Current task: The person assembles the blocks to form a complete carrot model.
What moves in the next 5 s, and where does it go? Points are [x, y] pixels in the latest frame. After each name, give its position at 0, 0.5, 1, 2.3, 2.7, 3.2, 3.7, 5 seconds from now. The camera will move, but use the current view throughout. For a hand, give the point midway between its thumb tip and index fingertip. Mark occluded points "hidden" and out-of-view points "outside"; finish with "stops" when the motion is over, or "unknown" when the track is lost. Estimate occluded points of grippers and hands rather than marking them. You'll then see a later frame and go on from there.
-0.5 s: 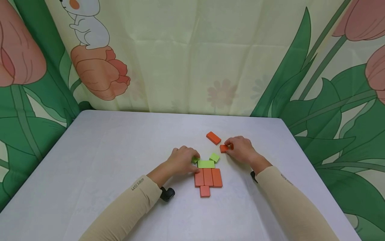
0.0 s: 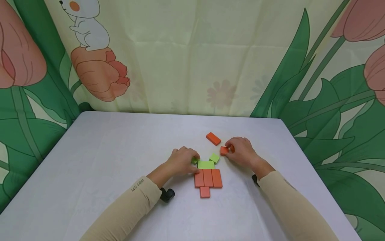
small orange square block: [224, 151] [227, 155] [224, 169] [215, 191] stops
right hand: [227, 151] [231, 156] [229, 170] [220, 194] [218, 192] [218, 189] [222, 152] [219, 139]

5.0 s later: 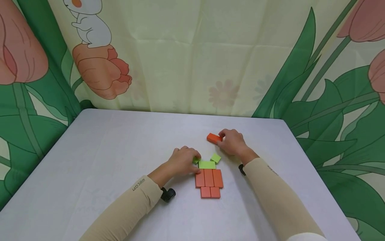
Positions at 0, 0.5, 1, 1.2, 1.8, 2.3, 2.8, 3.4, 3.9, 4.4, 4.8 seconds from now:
orange rectangular block: [215, 139] [220, 156] [215, 189] [214, 196] [212, 203] stops
orange triangular block: [235, 146] [235, 146] [235, 146] [235, 146] [235, 146] [235, 146] [235, 146] [235, 146] [235, 155] [236, 161] [235, 165]
right hand: [221, 139] [228, 158] [224, 190] [222, 198] [219, 204] [219, 206] [225, 184] [235, 148] [240, 154] [240, 160] [239, 167]

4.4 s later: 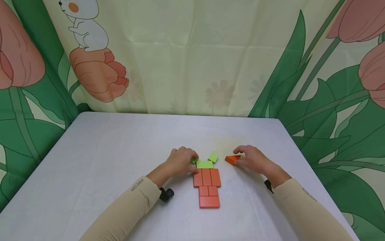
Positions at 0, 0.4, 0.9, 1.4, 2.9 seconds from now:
orange triangular block: [233, 160] [231, 163] [217, 198] [210, 212] [210, 210]
right hand: [237, 159] [235, 166] [219, 200] [213, 214] [211, 212]

